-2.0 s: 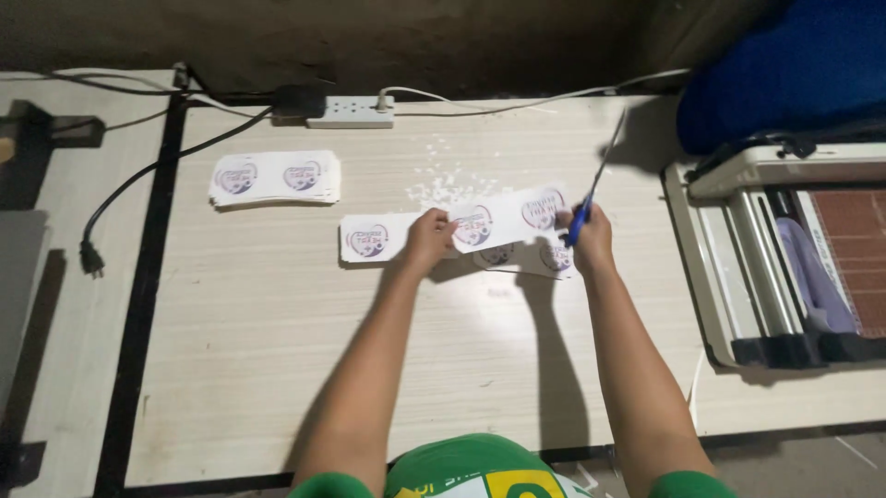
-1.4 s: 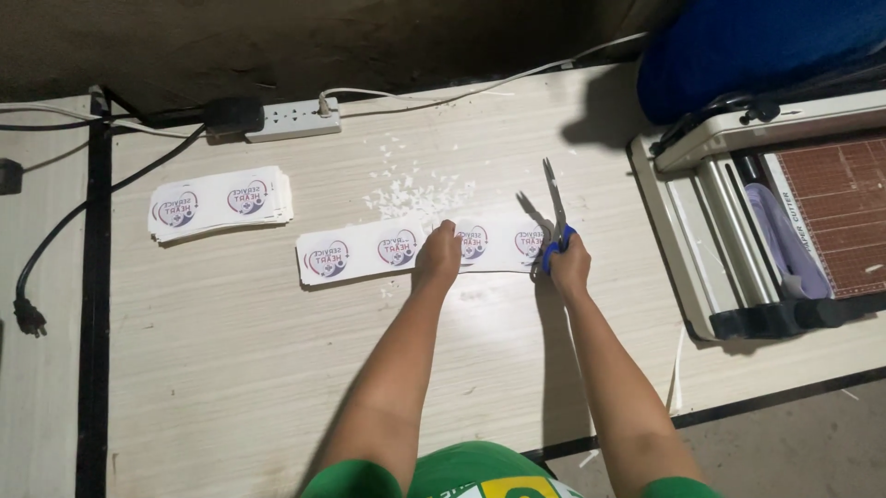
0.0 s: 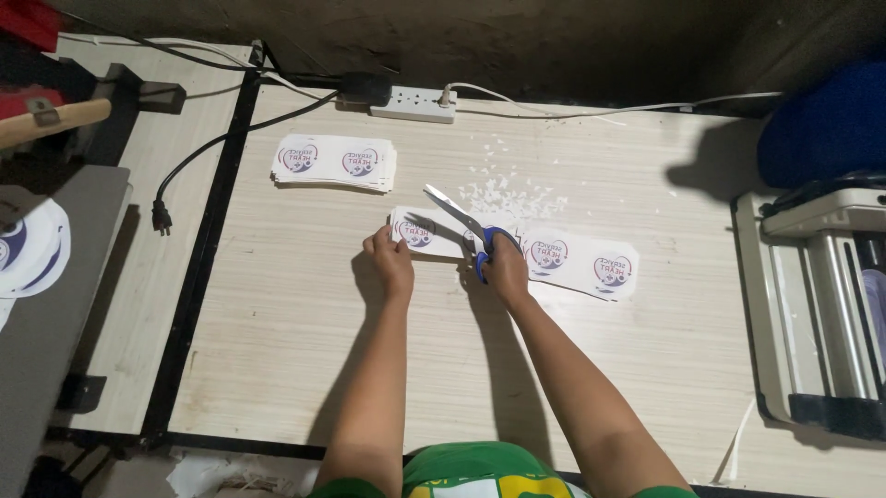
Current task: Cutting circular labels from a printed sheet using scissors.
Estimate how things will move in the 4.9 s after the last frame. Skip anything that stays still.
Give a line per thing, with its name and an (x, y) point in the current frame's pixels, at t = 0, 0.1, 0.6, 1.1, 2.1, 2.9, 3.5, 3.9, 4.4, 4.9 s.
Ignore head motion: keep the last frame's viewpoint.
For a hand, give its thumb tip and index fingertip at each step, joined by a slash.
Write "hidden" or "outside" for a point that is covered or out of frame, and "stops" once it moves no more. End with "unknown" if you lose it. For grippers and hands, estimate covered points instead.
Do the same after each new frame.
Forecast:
blue-handled scissors: (473, 230) (472, 230) (514, 219) (495, 242) (486, 265) (529, 209) (526, 208) (512, 244) stops
white sheet with two round logos: (446, 234) (445, 234) (447, 229) (439, 229) (431, 221) (448, 190) (443, 195) (416, 184) stops
left hand: (402, 239)/(391, 228) (401, 237)/(390, 224) (395, 233)/(395, 236) (387, 233)/(387, 230) (384, 239)/(383, 229) (392, 217)/(394, 203) (438, 219)/(436, 209) (409, 215)/(410, 201) (411, 214)/(410, 195) (407, 215)/(411, 202)
right hand: (485, 260)/(494, 246) (484, 262)/(493, 247) (497, 237)/(503, 240) (483, 251)/(481, 263) (497, 257)/(479, 282) (512, 211)/(502, 217) (490, 232)/(493, 227) (530, 280)/(501, 271) (526, 280)/(504, 272) (513, 280)/(509, 274)

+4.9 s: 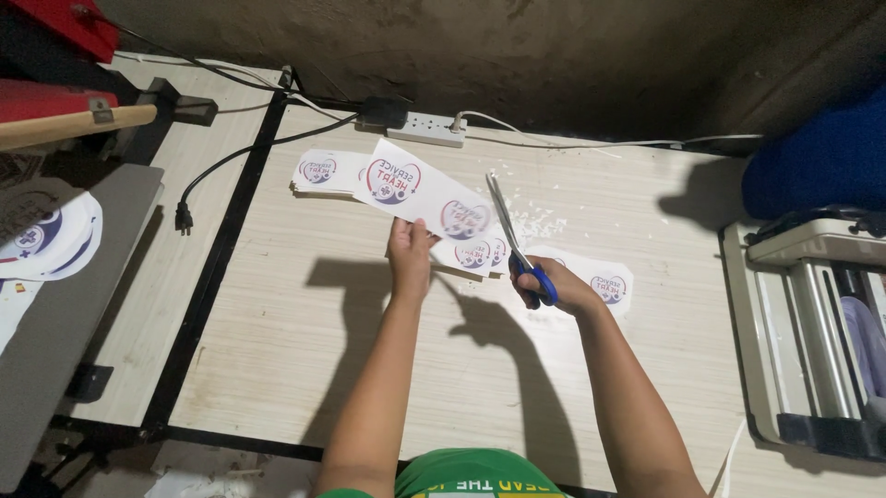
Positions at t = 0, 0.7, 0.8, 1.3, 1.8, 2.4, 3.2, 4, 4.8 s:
blue-handled scissors: (515, 248) (524, 225) (524, 225) (524, 227) (552, 193) (554, 194) (526, 236) (523, 228) (527, 222)
white sheet with two round logos: (428, 198) (463, 234) (465, 234) (466, 235) (481, 264) (456, 216) (437, 211) (458, 230) (464, 240)
left hand: (423, 221)/(426, 210) (443, 233)/(444, 218) (444, 233)/(445, 216) (446, 232)/(448, 218) (462, 254)/(467, 240) (470, 229)/(472, 224) (435, 220)/(435, 214) (442, 222)/(444, 218) (453, 230)/(454, 223)
right hand: (520, 278)/(515, 278) (530, 255)/(518, 252) (529, 255)/(519, 252) (527, 257)/(519, 255) (525, 222)/(531, 217) (524, 215)/(536, 210) (533, 272)/(524, 265) (532, 260)/(515, 256) (529, 256)/(529, 252)

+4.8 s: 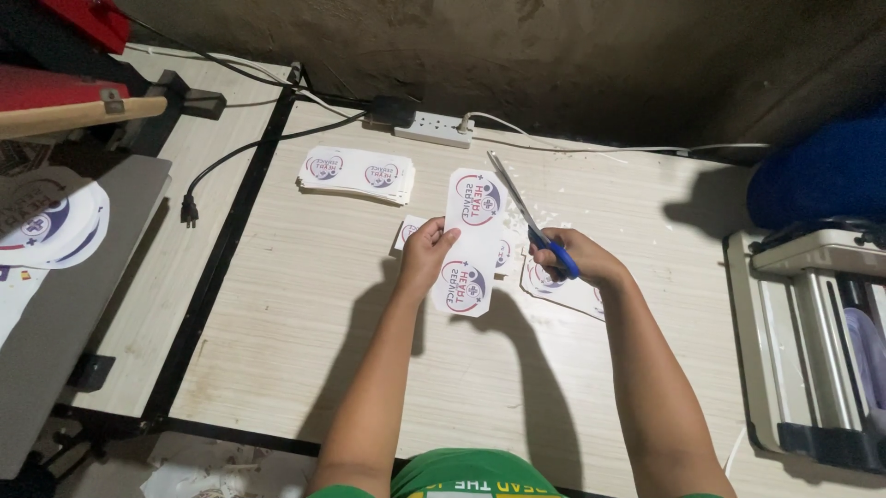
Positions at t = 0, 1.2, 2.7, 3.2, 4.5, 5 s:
blue-handled scissors: (533, 225) (659, 256) (518, 228) (533, 225) (529, 250) (527, 248)
white sheet with two round logos: (469, 242) (589, 249) (583, 265) stops
white sheet with two round logos: (447, 244) (447, 244) (451, 223) (465, 229) (440, 217) (442, 216)
left hand: (459, 231)/(460, 224) (544, 241)/(540, 223) (463, 232)/(466, 234) (482, 249)/(485, 244) (427, 215)/(429, 204) (428, 214)/(430, 202)
right hand: (535, 259)/(534, 255) (630, 266)/(641, 268) (494, 235)/(502, 243) (509, 237)/(516, 241) (541, 281)/(514, 275) (538, 281)/(517, 277)

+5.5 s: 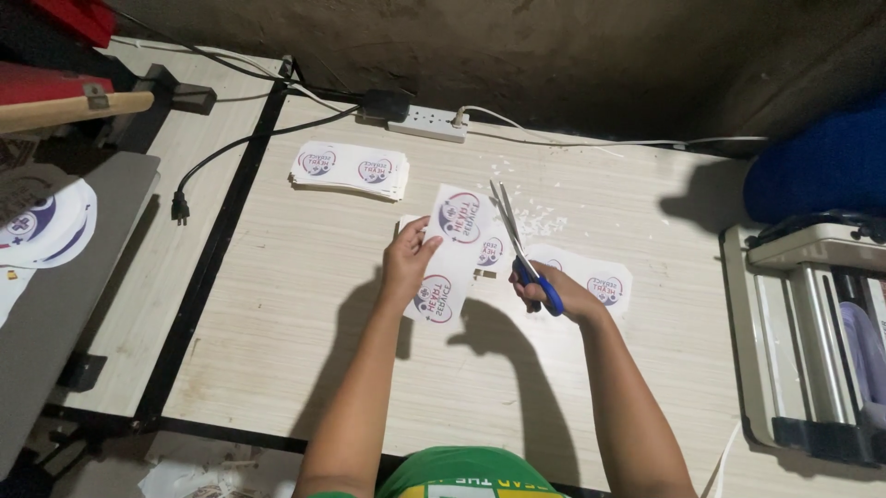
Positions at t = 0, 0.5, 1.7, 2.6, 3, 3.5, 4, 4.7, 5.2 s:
blue-handled scissors: (521, 255) (514, 250) (539, 209) (531, 243) (523, 240) (522, 241) (522, 239) (522, 234) (524, 198)
white sheet with two round logos: (447, 256) (450, 257) (471, 277) (437, 217) (438, 217) (430, 214) (461, 245) (465, 250) (480, 275)
left hand: (437, 240)/(431, 220) (442, 241)/(437, 220) (460, 262)/(462, 248) (433, 230)/(440, 226) (434, 231)/(441, 228) (430, 229)/(435, 230) (442, 241)/(443, 233) (446, 243)/(449, 234) (472, 256)/(475, 248)
right hand: (525, 288)/(513, 280) (517, 286)/(510, 277) (512, 238)/(519, 236) (526, 265)/(515, 259) (527, 276)/(518, 271) (525, 280)/(526, 279) (531, 273)/(518, 269) (522, 269)/(520, 263) (510, 234)/(526, 226)

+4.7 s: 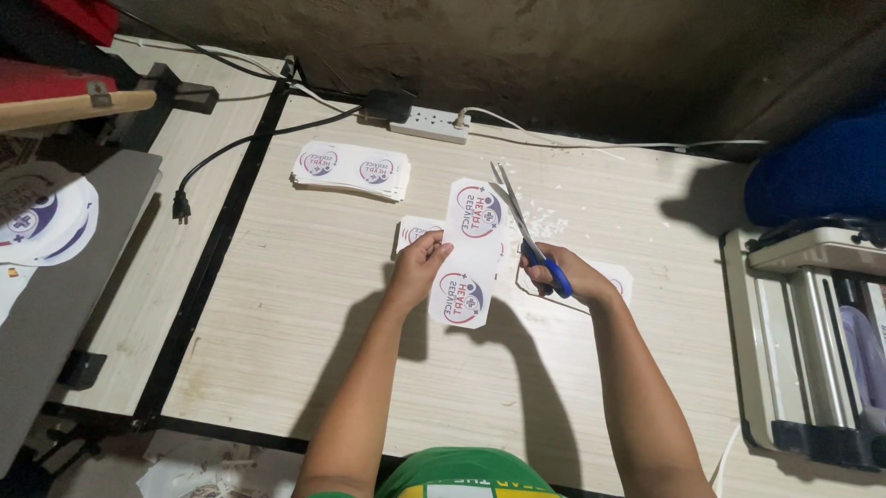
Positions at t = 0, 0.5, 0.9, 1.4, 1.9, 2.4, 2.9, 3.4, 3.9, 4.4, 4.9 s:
blue-handled scissors: (527, 238) (530, 202) (638, 239) (644, 271) (641, 272) (535, 230) (533, 232) (544, 223) (555, 230) (551, 240) (559, 222)
white sheet with two round logos: (469, 253) (484, 279) (561, 252) (584, 276) stops
white sheet with two round logos: (435, 235) (435, 235) (435, 235) (435, 235) (435, 235) (456, 236) (460, 235) (464, 237) (482, 233) stops
left hand: (451, 245)/(454, 236) (477, 259)/(480, 251) (521, 245)/(516, 224) (551, 258)/(562, 252) (533, 264)/(537, 246) (455, 254)/(467, 243) (455, 252)/(458, 251) (463, 249)/(462, 251) (470, 263)/(466, 244) (477, 268)/(476, 239) (490, 278)/(480, 257)
right hand: (528, 273)/(525, 267) (515, 238)/(531, 230) (605, 248)/(616, 250) (629, 283)/(642, 285) (628, 293)/(645, 284) (516, 245)/(532, 246) (514, 234)/(517, 241) (519, 237)/(529, 239) (535, 238)/(540, 237) (537, 233)/(539, 237) (539, 226)/(542, 224)

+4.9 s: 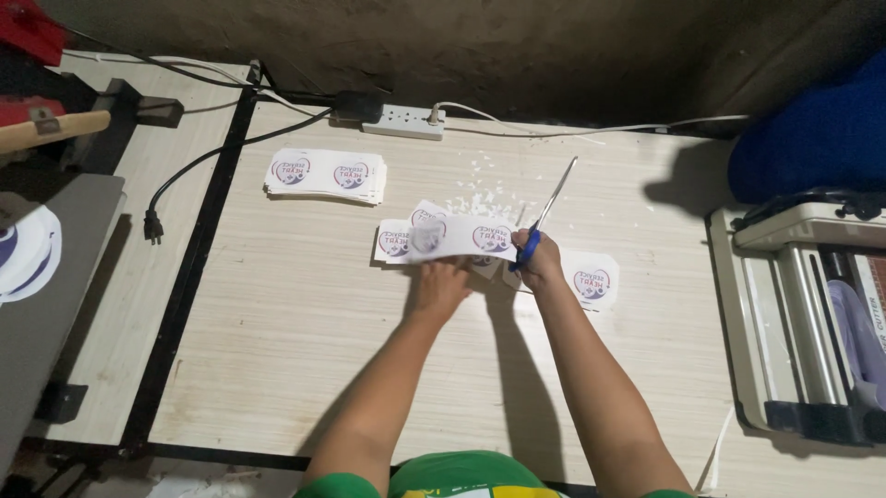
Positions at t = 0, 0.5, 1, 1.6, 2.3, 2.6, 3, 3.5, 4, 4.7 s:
blue-handled scissors: (537, 227) (555, 215) (549, 222) (486, 273) (495, 268) (496, 267) (510, 259) (504, 245) (523, 221) (522, 233)
white sheet with two round logos: (462, 237) (479, 233) (457, 240) (398, 232) (408, 230) (408, 229) (435, 252) (453, 260) (465, 290) (440, 232)
left hand: (470, 290)/(459, 268) (467, 275)/(467, 272) (447, 249)/(458, 242) (388, 246)/(398, 241) (399, 243)/(410, 240) (400, 242)/(411, 239) (418, 255)/(417, 246) (433, 261)/(436, 252) (447, 280)/(450, 269) (437, 249)/(439, 245)
right hand: (516, 233)/(520, 230) (528, 225)/(538, 221) (519, 238)/(528, 231) (496, 315)/(477, 294) (506, 310)/(487, 290) (502, 306)/(493, 294) (518, 296)/(507, 286) (506, 283)/(500, 270) (501, 254)/(510, 243) (505, 257)/(504, 255)

